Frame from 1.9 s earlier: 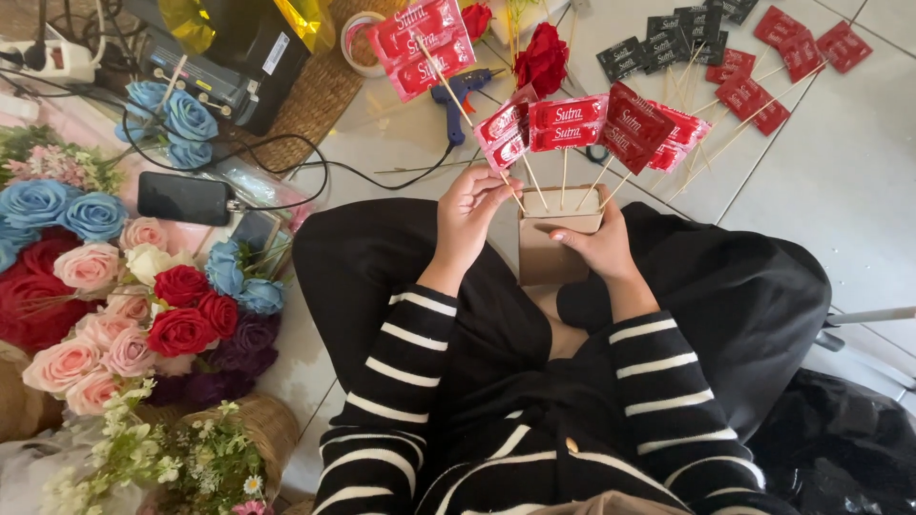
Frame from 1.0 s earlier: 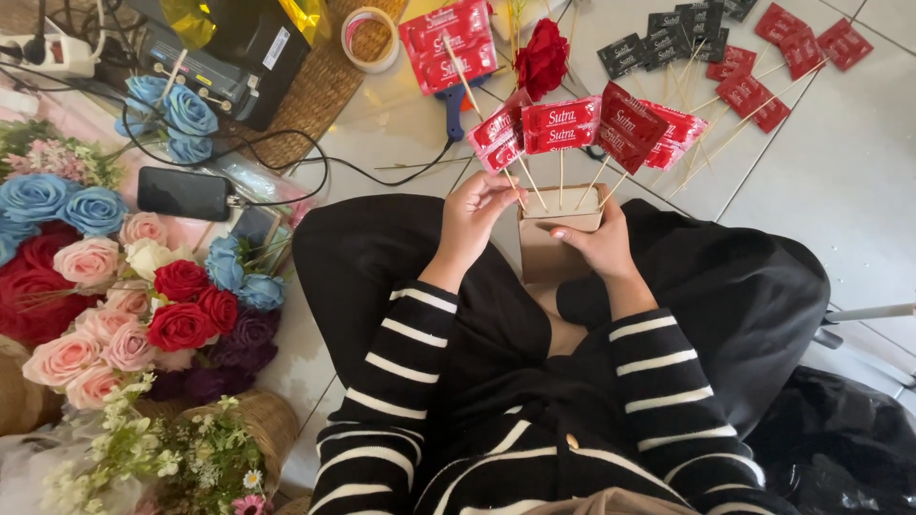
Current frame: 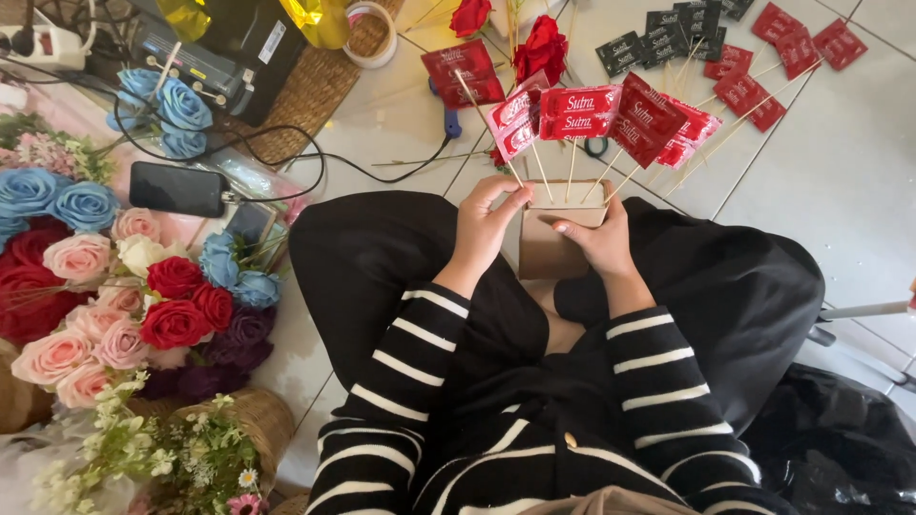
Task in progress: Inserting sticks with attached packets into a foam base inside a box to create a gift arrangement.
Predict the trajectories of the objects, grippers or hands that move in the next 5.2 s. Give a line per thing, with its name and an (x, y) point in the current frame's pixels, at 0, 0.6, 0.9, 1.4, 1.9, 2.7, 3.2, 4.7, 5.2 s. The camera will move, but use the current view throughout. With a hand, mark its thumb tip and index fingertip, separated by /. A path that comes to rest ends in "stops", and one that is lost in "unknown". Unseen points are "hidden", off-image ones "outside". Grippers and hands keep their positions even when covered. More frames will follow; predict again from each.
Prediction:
wooden stick with red packets: (464, 77) (470, 100) (466, 109) (458, 112) (450, 118) (467, 122) (452, 129) (463, 133) (465, 139)
wooden stick with red packets: (643, 122) (642, 119) (641, 120) (645, 124) (645, 124) (681, 126) (666, 124) (639, 119) (628, 112)
left hand: (530, 192)/(531, 186) (533, 190)/(529, 183) (474, 147)/(455, 126) (476, 129)/(463, 113) (466, 131)/(455, 118) (515, 192)/(519, 173) (510, 184)/(507, 181) (526, 197)/(520, 193) (527, 199)/(522, 195)
right hand: (543, 230)/(577, 188) (544, 227)/(576, 191) (542, 232)/(572, 193) (544, 236)/(572, 197) (541, 238)/(569, 199) (554, 248)/(576, 195) (550, 246)/(571, 195) (542, 236)/(567, 199) (538, 227)/(565, 196)

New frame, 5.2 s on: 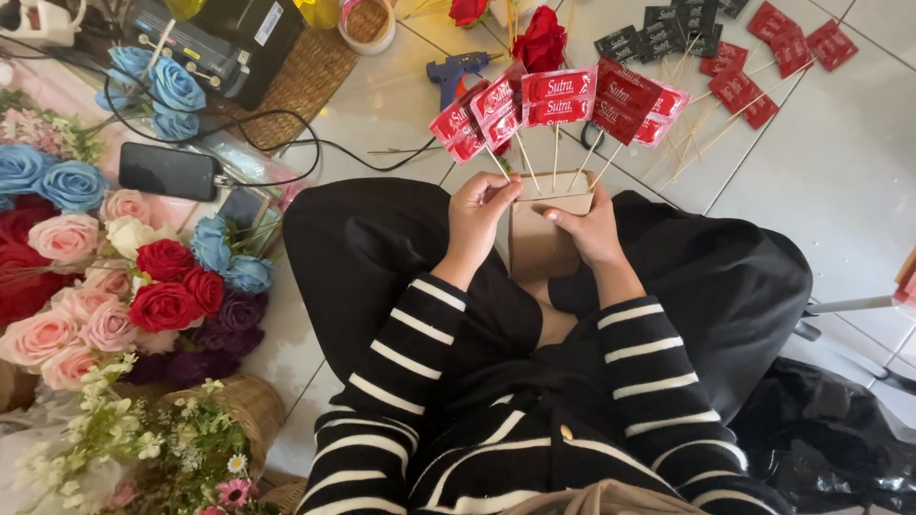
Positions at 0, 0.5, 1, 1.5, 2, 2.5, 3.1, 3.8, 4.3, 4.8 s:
wooden stick with red packets: (462, 124) (461, 113) (453, 121) (455, 122) (446, 119) (442, 115) (432, 91) (391, 86) (403, 102) (406, 103)
wooden stick with red packets: (624, 102) (620, 95) (609, 94) (607, 94) (584, 84) (586, 81) (593, 86) (588, 91) stops
left hand: (523, 186)/(518, 182) (517, 170)/(511, 160) (511, 176)/(508, 177) (512, 174)/(510, 179) (500, 167)/(499, 168) (497, 162)/(496, 160) (506, 172)/(497, 155) (477, 160)/(468, 145) (485, 171)/(476, 158) (491, 174)/(484, 164)
right hand: (533, 215)/(559, 185) (531, 215)/(554, 173) (536, 211)/(556, 174) (544, 210)/(562, 172) (541, 253)/(557, 179) (542, 255)/(552, 180) (537, 244)/(565, 180) (538, 249)/(567, 183) stops

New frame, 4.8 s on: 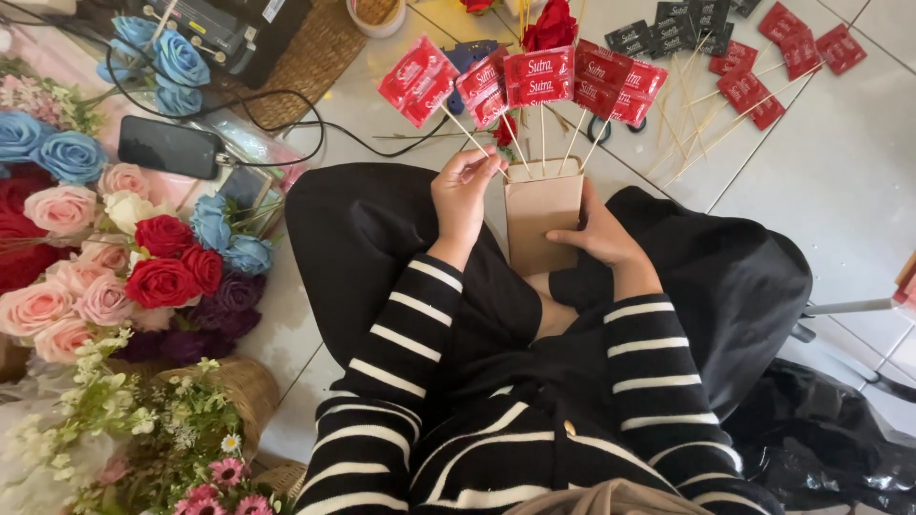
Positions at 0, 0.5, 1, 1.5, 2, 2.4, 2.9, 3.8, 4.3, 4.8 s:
wooden stick with red packets: (418, 82) (442, 86) (439, 101) (459, 92) (450, 110) (456, 118) (451, 127) (467, 125) (466, 130) (467, 135)
wooden stick with red packets: (601, 80) (605, 81) (604, 84) (620, 78) (607, 81) (606, 81) (608, 90) (638, 93) (638, 98) (641, 106)
left hand: (500, 159)/(493, 148) (516, 170)/(510, 162) (512, 166)/(503, 166) (512, 158)/(505, 152) (508, 162)/(501, 166) (514, 169)/(508, 170) (511, 124)/(491, 106) (558, 191)/(552, 162) (556, 195)/(552, 168) (557, 200)/(553, 173)
right hand: (545, 241)/(564, 180) (544, 240)/(566, 178) (542, 241)/(564, 182) (545, 237)/(574, 172) (545, 231)/(573, 174) (544, 230)/(573, 175) (546, 238)/(566, 182) (581, 160)/(604, 158) (596, 156)/(604, 160) (590, 159)/(602, 169)

